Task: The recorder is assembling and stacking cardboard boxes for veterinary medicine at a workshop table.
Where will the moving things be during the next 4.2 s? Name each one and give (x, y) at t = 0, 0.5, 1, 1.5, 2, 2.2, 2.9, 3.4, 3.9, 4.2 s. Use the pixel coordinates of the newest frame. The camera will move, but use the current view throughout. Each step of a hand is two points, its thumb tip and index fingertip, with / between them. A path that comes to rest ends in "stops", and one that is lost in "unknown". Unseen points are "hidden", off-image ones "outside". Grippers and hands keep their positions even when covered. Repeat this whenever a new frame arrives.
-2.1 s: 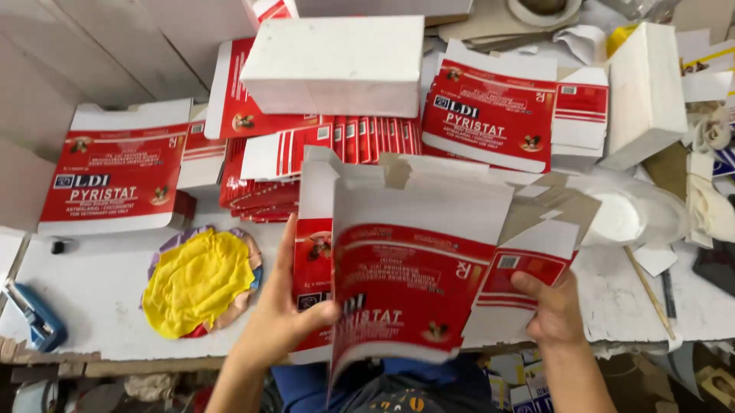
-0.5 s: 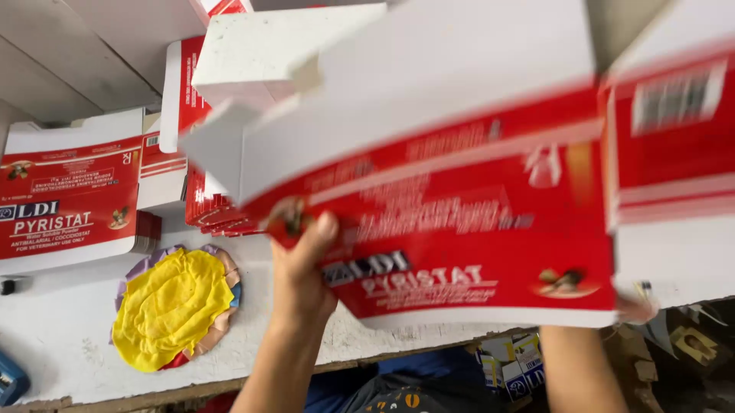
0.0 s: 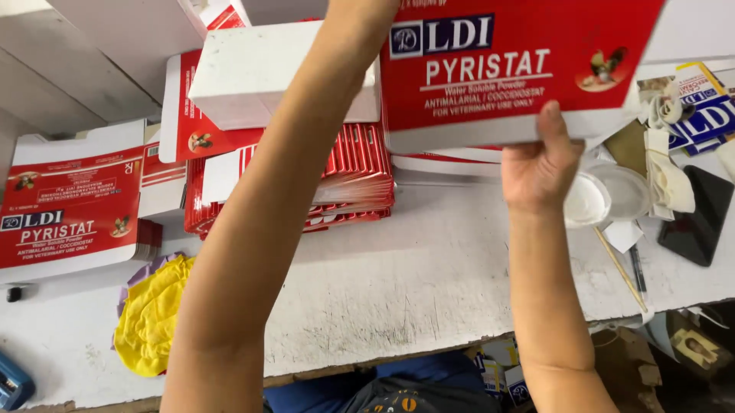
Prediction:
bundle of flat red Pyristat cartons: (528, 52) (487, 70) (482, 76) stops
white plastic glue cup: (583, 200) (583, 200) (583, 200) (639, 174) (653, 172) (658, 173) (671, 173) (630, 181) stops
thin wooden stick: (621, 270) (621, 270) (621, 270) (621, 270) (621, 270) (621, 270) (621, 270) (523, 234) (342, 304) (288, 336)
left hand: outside/(402, 15) (200, 77)/(204, 38) (108, 274)/(134, 236) (103, 295)/(110, 269) (117, 299)/(121, 283) (116, 302)/(121, 287) (135, 306)/(157, 291) (254, 301)/(256, 279) (354, 325)/(357, 301) (234, 344)/(248, 343)
right hand: (548, 112)/(551, 88) (500, 111)/(491, 114) (551, 216)/(683, 212) (601, 194)/outside (623, 196)/outside (626, 199)/outside (640, 204)/outside (526, 273)/(552, 240) (414, 334)/(409, 294) (378, 340)/(364, 307)

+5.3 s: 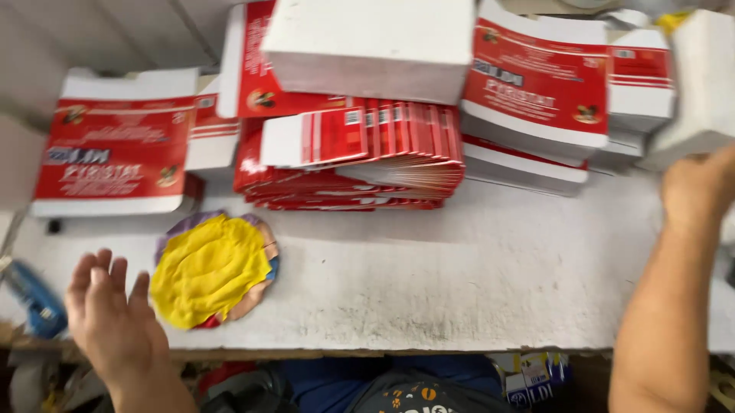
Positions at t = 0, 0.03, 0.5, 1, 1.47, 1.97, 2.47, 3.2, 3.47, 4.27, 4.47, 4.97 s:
bundle of flat red Pyristat cartons: (124, 147) (124, 147) (116, 147) (111, 138) (68, 135) (127, 202) (207, 292) (497, 271) (517, 275) (598, 38) (569, 39) (556, 73)
left hand: (97, 273)/(88, 257) (84, 268)/(74, 252) (85, 190)/(88, 182) (82, 171)/(92, 165) (54, 166)/(56, 158) unknown
right hand: (693, 167)/(709, 145) (693, 167)/(709, 145) (531, 201)/(566, 177) (520, 207)/(547, 179) (525, 210)/(545, 182) (523, 203)/(536, 182) (459, 302)/(402, 275) (610, 315)/(620, 284) (606, 324)/(641, 246) outside outside (662, 36)/(713, 17)

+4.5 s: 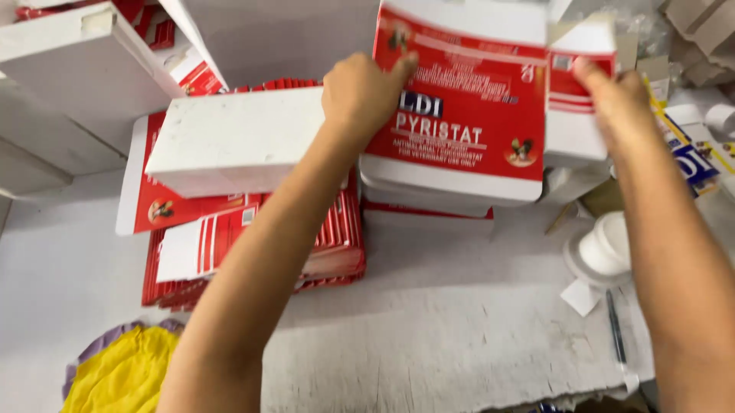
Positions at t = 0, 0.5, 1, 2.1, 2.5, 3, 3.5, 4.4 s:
bundle of flat red Pyristat cartons: (477, 103) (475, 131) (474, 129) (486, 134) stops
round yellow cloth pad: (121, 373) (121, 373) (121, 373) (255, 384) (260, 387) (413, 368) stops
fanned stack of folded red cartons: (253, 241) (253, 241) (253, 241) (253, 241) (253, 241) (253, 241) (265, 247) (219, 260)
white rectangular block: (239, 140) (239, 140) (239, 140) (239, 140) (239, 140) (239, 140) (239, 140) (224, 184)
left hand: (418, 63)/(378, 81) (448, 140)/(430, 81) (454, 206)/(496, 157) (264, 367)/(235, 340) (256, 345)/(234, 319) (328, 348)/(309, 315) (205, 327)/(225, 303) (111, 309)/(131, 293)
right hand: (580, 67)/(599, 62) (560, 93)/(600, 74) (585, 93)/(617, 71) (386, 235)/(373, 223) (388, 241)/(374, 232) (399, 220)/(372, 222) (393, 226)/(367, 219) (309, 311)/(306, 274)

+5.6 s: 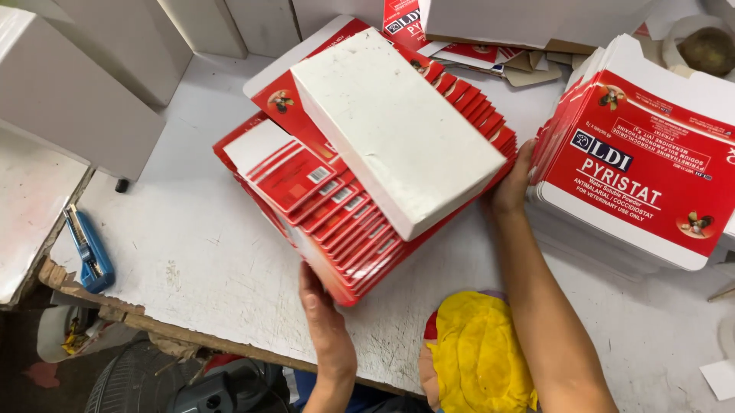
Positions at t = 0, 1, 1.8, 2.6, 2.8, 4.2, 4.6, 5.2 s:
bundle of flat red Pyristat cartons: (645, 158) (645, 158) (645, 158) (645, 158) (645, 158) (710, 164) (707, 166) outside
round yellow cloth pad: (480, 353) (480, 353) (480, 353) (476, 365) (466, 350) (427, 276) (411, 277) (248, 279)
fanned stack of folded red cartons: (345, 195) (272, 167) (255, 147) (265, 138) stops
white rectangular block: (396, 130) (238, 114) (224, 91) stops
left hand: (310, 297)/(302, 261) (229, 224)/(206, 227) (206, 199)/(184, 200) (281, 328)/(231, 317) (470, 388)/(475, 365) (636, 164)/(609, 137) (496, 290)/(484, 247) (384, 300)/(401, 281)
right hand: (536, 143)/(490, 129) (374, 227)/(357, 195) (363, 212)/(344, 174) (512, 334)/(494, 295) (508, 353)/(513, 306) (667, 245)/outside (682, 248)/(714, 204) outside/(663, 404)

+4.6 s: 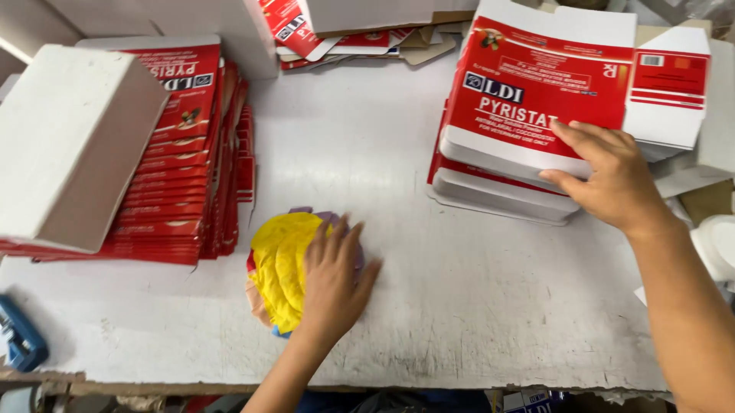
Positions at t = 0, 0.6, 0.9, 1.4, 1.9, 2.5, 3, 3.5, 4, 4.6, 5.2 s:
bundle of flat red Pyristat cartons: (557, 92) (547, 107) stops
white plastic glue cup: (718, 247) (718, 247) (718, 247) (718, 247) (718, 247) (718, 247) (680, 235) (650, 287) (679, 290) stops
round yellow cloth pad: (299, 272) (160, 317) stops
single red Pyristat carton: hidden (456, 237) (391, 347) (381, 365) (406, 363) (430, 337) (429, 336) (431, 334) (429, 332) (427, 336) (421, 344)
clear round plastic lid: (674, 249) (674, 249) (674, 249) (674, 249) (674, 249) (674, 249) (634, 243) (606, 290) (632, 293) stops
left hand: (378, 263)/(357, 225) (261, 301)/(288, 278) (316, 307)/(327, 300) (278, 334)/(297, 283) (315, 312)/(320, 320) (394, 315)/(363, 270) (395, 315)/(363, 268) (394, 315)/(362, 268) (401, 323)/(363, 270) (398, 325)/(359, 272) (391, 334)/(348, 281)
right hand: (545, 177)/(555, 127) (522, 351)/(512, 332) (483, 307)/(499, 260) (514, 312)/(527, 256) (529, 316)/(508, 280) (695, 262)/outside (652, 249)/outside (624, 302)/outside (644, 318)/(689, 296) (648, 315)/(680, 287) (539, 292)/(529, 271)

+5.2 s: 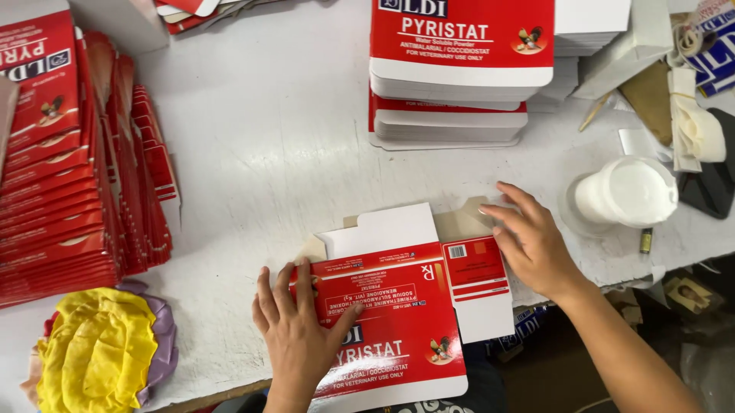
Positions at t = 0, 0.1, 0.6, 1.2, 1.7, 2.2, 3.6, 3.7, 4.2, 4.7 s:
single red Pyristat carton: (390, 312) (389, 314) (395, 314) (369, 319) (399, 339) (378, 333) (375, 346) (366, 330) (369, 320) (362, 320)
left hand: (358, 309)/(301, 265) (359, 309)/(301, 265) (365, 308)/(301, 265) (298, 288)/(292, 271) (308, 278)/(311, 264) (290, 269)/(293, 276) (332, 264)/(314, 267) (327, 254)/(305, 263) (429, 288)/(409, 242) (329, 296)/(284, 264)
right hand: (497, 232)/(485, 212) (492, 226)/(479, 209) (376, 267)/(353, 245) (424, 236)/(445, 182) (435, 248)/(447, 188) (412, 225)/(409, 185) (471, 229)/(451, 181) (457, 223)/(442, 181) (429, 223)/(429, 183) (424, 217)/(430, 172)

